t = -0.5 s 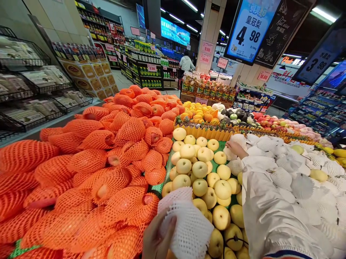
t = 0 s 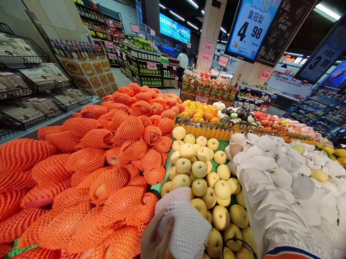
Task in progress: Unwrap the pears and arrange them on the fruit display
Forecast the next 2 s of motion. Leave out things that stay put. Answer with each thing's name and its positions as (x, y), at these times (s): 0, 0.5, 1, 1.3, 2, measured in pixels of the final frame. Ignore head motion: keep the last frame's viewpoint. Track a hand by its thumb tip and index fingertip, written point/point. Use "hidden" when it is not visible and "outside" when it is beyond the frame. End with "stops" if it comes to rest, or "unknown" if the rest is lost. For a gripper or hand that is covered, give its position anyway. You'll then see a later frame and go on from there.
bunch of white foam nets: (186, 222) (188, 221) (176, 214) (186, 204) (200, 236)
yellow pear: (230, 152) (230, 152) (233, 151) (235, 159) (223, 252)
right hand: (228, 150)/(231, 148) (227, 146)/(230, 147) (233, 160)/(235, 149) (238, 174)/(243, 158) outside/(216, 229)

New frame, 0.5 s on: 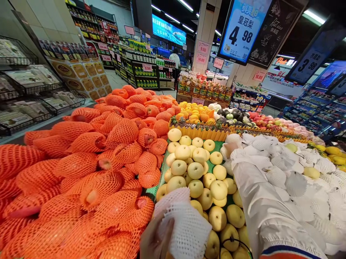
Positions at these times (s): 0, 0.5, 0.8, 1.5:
bunch of white foam nets: (182, 223) (171, 216) (180, 206) (194, 237)
yellow pear: (225, 152) (228, 151) (229, 159) (216, 251)
left hand: (171, 219)/(166, 214) (162, 214)/(156, 206) (174, 205)/(170, 197) (184, 240)/(181, 247)
right hand: (222, 146)/(225, 147) (228, 159)/(230, 149) (232, 173)/(237, 157) outside/(208, 229)

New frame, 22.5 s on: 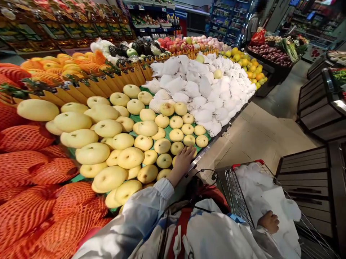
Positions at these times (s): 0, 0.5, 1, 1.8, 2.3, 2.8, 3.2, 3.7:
yellow pear: (167, 109) (167, 109) (167, 109) (167, 109) (168, 106) (170, 107) (169, 123) (168, 121)
yellow pear: (181, 109) (181, 109) (181, 109) (181, 109) (179, 107) (180, 108) (185, 125) (187, 133)
left hand: (190, 157)/(195, 149) (190, 158)/(195, 150) (194, 153)/(195, 148) (162, 97)/(155, 97) (167, 99)/(155, 95) (176, 112)/(168, 103) (173, 127)/(167, 117) (164, 104)/(159, 92)

